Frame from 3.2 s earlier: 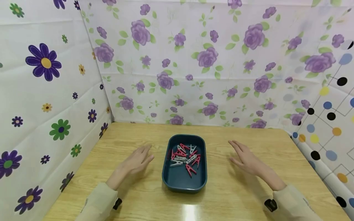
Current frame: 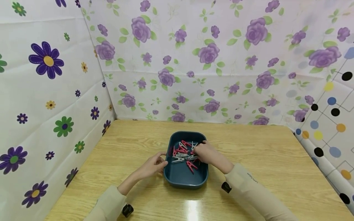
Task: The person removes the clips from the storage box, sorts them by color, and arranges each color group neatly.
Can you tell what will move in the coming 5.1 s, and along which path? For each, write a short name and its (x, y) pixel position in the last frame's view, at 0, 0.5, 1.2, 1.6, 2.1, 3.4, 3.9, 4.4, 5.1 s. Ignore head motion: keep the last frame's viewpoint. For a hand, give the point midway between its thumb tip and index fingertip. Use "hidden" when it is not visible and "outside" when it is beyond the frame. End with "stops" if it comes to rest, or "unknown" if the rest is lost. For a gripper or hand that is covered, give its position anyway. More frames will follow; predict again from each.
pale gray clothespin: (190, 156) (190, 155) (197, 142) (208, 139) (218, 146) (222, 149) (223, 150) stops
right hand: (194, 155) (192, 153) (199, 142) (207, 140) (216, 147) (218, 146) (203, 143) (190, 149) (183, 154)

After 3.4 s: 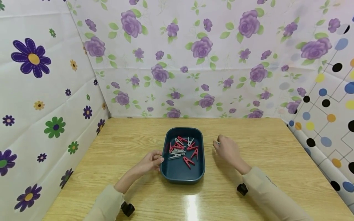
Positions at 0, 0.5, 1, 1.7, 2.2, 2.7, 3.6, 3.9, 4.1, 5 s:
pale gray clothespin: (179, 151) (179, 151) (179, 151) (179, 151) (179, 152) (182, 153) (184, 147) (185, 144) (187, 144) (194, 141)
right hand: (213, 141) (199, 138) (185, 145) (179, 150) (182, 153) (184, 152) (185, 147) (186, 145) (188, 145) (195, 142)

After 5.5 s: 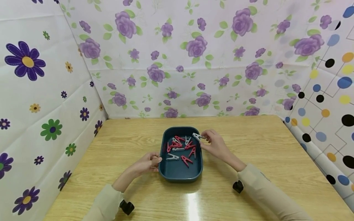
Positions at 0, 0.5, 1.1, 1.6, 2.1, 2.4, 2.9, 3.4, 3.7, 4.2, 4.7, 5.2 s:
pale gray clothespin: (197, 137) (205, 137) (211, 138) (215, 140) (220, 141) (222, 142) stops
right hand: (198, 139) (204, 139) (209, 139) (212, 142) (218, 143) (221, 143) (222, 147) (224, 145) (224, 145) (223, 144) (220, 141) (216, 139)

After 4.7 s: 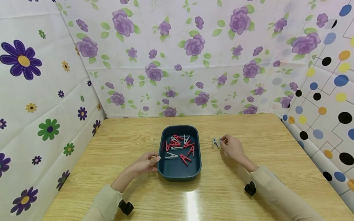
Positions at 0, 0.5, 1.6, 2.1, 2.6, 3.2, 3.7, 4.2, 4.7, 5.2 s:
right hand: (219, 140) (214, 138) (202, 136) (199, 133) (194, 133) (189, 134) (185, 137) (185, 137) (184, 135) (182, 135)

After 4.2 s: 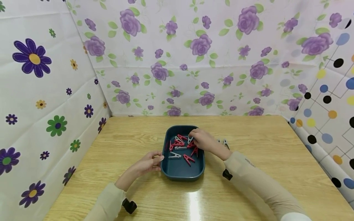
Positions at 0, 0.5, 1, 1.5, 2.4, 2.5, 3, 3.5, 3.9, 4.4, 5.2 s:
pale gray clothespin: (190, 139) (190, 140) (189, 140) (189, 140) (190, 139) (190, 139) (190, 138) (188, 137) (187, 135) (189, 133) (194, 132)
right hand: (189, 137) (188, 135) (186, 135) (188, 137) (189, 133) (189, 133) (190, 133) (189, 135) (188, 136) (190, 134) (195, 133)

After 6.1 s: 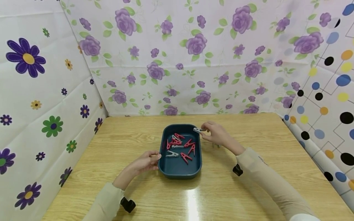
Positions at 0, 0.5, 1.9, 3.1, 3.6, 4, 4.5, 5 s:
pale gray clothespin: (198, 131) (204, 130) (215, 134) (225, 137) (227, 139) stops
right hand: (199, 131) (203, 130) (214, 135) (224, 140) (226, 142) (226, 143) (226, 142) (226, 140)

